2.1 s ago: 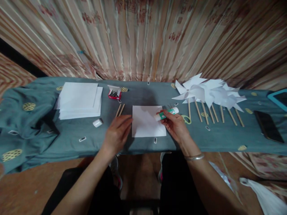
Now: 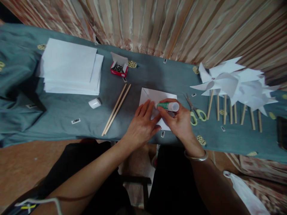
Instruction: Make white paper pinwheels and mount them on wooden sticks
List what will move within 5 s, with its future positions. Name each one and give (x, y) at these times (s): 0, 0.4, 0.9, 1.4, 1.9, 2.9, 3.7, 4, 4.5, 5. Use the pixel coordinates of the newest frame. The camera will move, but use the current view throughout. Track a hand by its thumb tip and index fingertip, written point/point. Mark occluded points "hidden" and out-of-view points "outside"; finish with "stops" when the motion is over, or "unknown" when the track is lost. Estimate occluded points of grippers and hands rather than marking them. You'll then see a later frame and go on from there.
white paper pinwheel sheet: (157, 107) (157, 108) (158, 108) (158, 107) (157, 107) (158, 107) (158, 108) (159, 111) (163, 114) (163, 114)
green and white glue stick: (167, 106) (167, 107) (168, 109) (170, 109) (173, 108) (170, 105) (176, 105) (186, 105) (183, 118) (174, 118)
white glue stick cap: (95, 103) (95, 103) (95, 103) (95, 103) (95, 103) (95, 103) (95, 103) (95, 103) (92, 100) (134, 111)
left hand: (160, 128)/(160, 115) (159, 127)/(161, 115) (160, 128)/(160, 116) (160, 128)/(160, 116) (160, 128)/(162, 115) (159, 128)/(163, 115) (160, 129)/(162, 117) (149, 120)/(151, 105) (99, 106)/(98, 98) (140, 118)/(137, 104)
right hand: (159, 109)/(161, 104) (158, 110)/(160, 106) (159, 111)/(160, 107) (161, 112)/(163, 108) (163, 111)/(165, 106) (162, 107)/(163, 103) (172, 102)/(170, 104) (191, 100)/(183, 102) (193, 113)/(180, 112) (183, 123)/(174, 114)

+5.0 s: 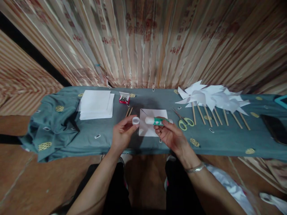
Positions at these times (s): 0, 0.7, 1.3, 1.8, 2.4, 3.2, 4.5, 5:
green and white glue stick: (158, 121) (155, 126) (149, 130) (115, 121) stops
white glue stick cap: (136, 121) (140, 127) (138, 132) (107, 125) stops
left hand: (139, 125)/(137, 117) (141, 130)/(144, 122) (143, 134)/(143, 127) (111, 125)/(110, 121) (155, 137)/(157, 132) (154, 134)/(155, 132) stops
right hand: (161, 122)/(158, 119) (155, 128)/(154, 123) (150, 128)/(147, 126) (169, 130)/(164, 122) (168, 136)/(162, 128) (161, 127)/(159, 126) (155, 125)/(153, 125) (155, 126)/(152, 126)

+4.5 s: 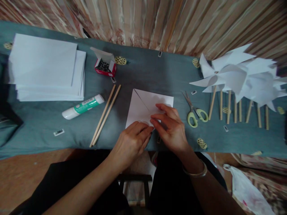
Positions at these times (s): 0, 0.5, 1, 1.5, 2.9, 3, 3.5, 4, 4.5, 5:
white paper pinwheel sheet: (150, 112) (149, 112) (150, 113) (148, 121) (145, 127) stops
left hand: (150, 135)/(155, 129) (150, 134)/(154, 129) (150, 134)/(153, 128) (127, 128)/(135, 119) (146, 153)/(154, 143) (145, 152)/(153, 143) (144, 150)/(151, 140) stops
right hand: (154, 120)/(150, 118) (153, 121)/(148, 119) (168, 102)/(164, 90) (171, 119)/(168, 111) (153, 133)/(149, 134) (154, 132)/(150, 134) stops

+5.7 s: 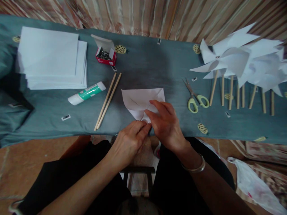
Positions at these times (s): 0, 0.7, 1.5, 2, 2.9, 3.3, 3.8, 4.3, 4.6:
left hand: (146, 134)/(152, 126) (146, 133)/(152, 126) (127, 120)/(135, 112) (148, 136)/(151, 131) (148, 138)/(150, 133) (147, 139)/(151, 131) stops
right hand: (151, 117)/(143, 114) (164, 96)/(160, 82) (169, 111)/(167, 106) (167, 118)/(158, 116) (152, 118)/(150, 118) (147, 116)/(145, 117) (146, 116)/(145, 114) stops

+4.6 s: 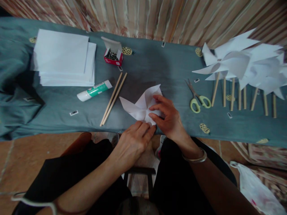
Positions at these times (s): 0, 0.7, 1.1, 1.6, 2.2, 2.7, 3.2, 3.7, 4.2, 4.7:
white paper pinwheel sheet: (146, 110) (146, 110) (146, 110) (145, 111) (146, 110) (146, 108) (144, 104) (145, 105) (148, 103) (156, 111)
left hand: (151, 135)/(155, 128) (151, 135)/(154, 128) (151, 134)/(155, 129) (151, 135)/(154, 130) (151, 135)/(153, 131) (147, 135)/(150, 131) (126, 122)/(135, 117) (156, 135)/(159, 128) (149, 130)/(153, 125) (157, 136)/(159, 130)
right hand: (151, 114)/(149, 112) (152, 115)/(144, 114) (152, 118)/(144, 114) (152, 119)/(143, 114) (152, 118)/(141, 111) (168, 98)/(161, 85) (164, 98)/(162, 86) (177, 102)/(175, 91) (166, 92)/(167, 79) (177, 118)/(176, 107)

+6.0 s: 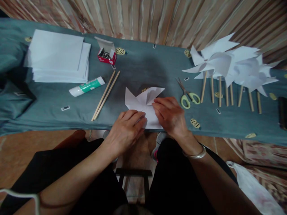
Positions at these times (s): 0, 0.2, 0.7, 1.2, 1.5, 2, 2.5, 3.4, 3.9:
left hand: (144, 126)/(146, 122) (143, 127)/(147, 120) (144, 129)/(147, 119) (144, 129)/(147, 119) (145, 128)/(147, 119) (151, 131)/(150, 116) (153, 131)/(151, 113) (152, 127)/(147, 110) (152, 127)/(147, 111)

